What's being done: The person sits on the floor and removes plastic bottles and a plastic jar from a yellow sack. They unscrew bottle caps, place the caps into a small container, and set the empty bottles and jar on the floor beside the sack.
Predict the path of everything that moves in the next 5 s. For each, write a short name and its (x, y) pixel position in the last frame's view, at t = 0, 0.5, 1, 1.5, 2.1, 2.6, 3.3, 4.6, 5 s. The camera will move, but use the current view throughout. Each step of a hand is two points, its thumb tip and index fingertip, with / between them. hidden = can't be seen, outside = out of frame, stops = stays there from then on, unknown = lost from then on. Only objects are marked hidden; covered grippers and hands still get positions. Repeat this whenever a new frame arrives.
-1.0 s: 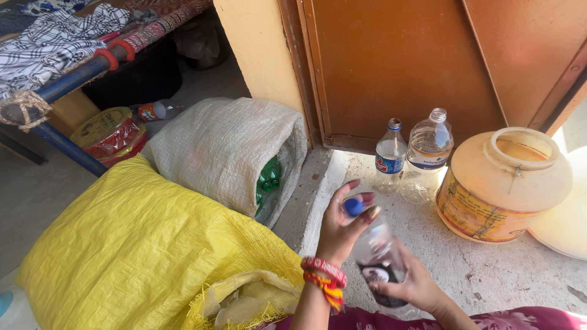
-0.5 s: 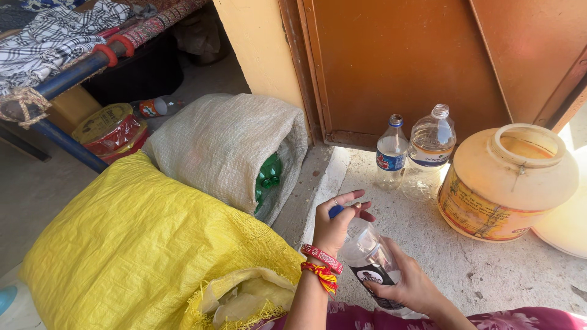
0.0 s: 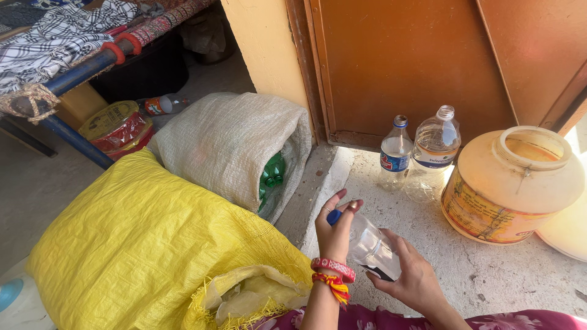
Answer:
clear plastic bottle with black label: (371, 250) (357, 228) (315, 271) stops
blue bottle cap: (335, 218) (380, 194) (381, 260) (383, 261) (381, 259) (378, 257) (380, 258) (382, 261) (384, 260)
left hand: (355, 205)/(346, 192) (369, 255)/(335, 214) (325, 279)/(328, 246) (325, 272)/(329, 247) (328, 285)/(328, 247) (327, 283)/(325, 246) (324, 276)/(326, 248) (324, 271)/(328, 247) (325, 279)/(328, 245)
right hand: (371, 276)/(387, 227) (402, 251)/(391, 219) (385, 255)/(379, 260) (387, 257)/(381, 257) (387, 255)/(379, 252) (386, 260)/(377, 249) (386, 256)/(379, 251) (387, 256)/(376, 253) (390, 260)/(380, 252)

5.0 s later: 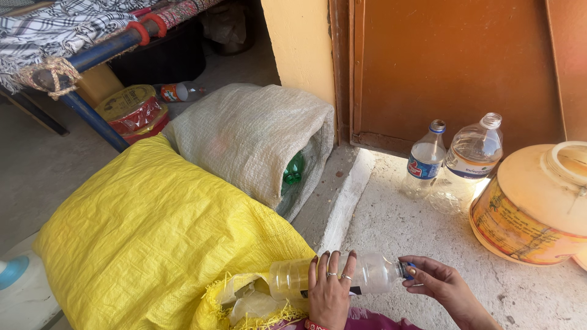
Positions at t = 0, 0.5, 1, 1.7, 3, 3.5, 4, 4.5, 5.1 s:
clear plastic bottle with black label: (335, 276) (336, 276) (336, 272) (345, 272) (380, 152) stops
blue bottle cap: (408, 270) (409, 271) (420, 276) hidden hidden hidden hidden hidden outside
left hand: (344, 285)/(351, 250) (346, 289)/(348, 253) (356, 274)/(338, 250) (353, 265)/(349, 250) (352, 270)/(332, 245) (352, 270)/(333, 245) (353, 275)/(333, 247) (354, 278)/(335, 247) (345, 283)/(334, 255)
right hand: (415, 271)/(403, 261) (414, 272)/(406, 262) (425, 271)/(413, 266) (404, 273)/(404, 254) (386, 124)/(395, 112) (390, 128)/(393, 106) (392, 131)/(391, 107) (400, 193)/(397, 186) outside

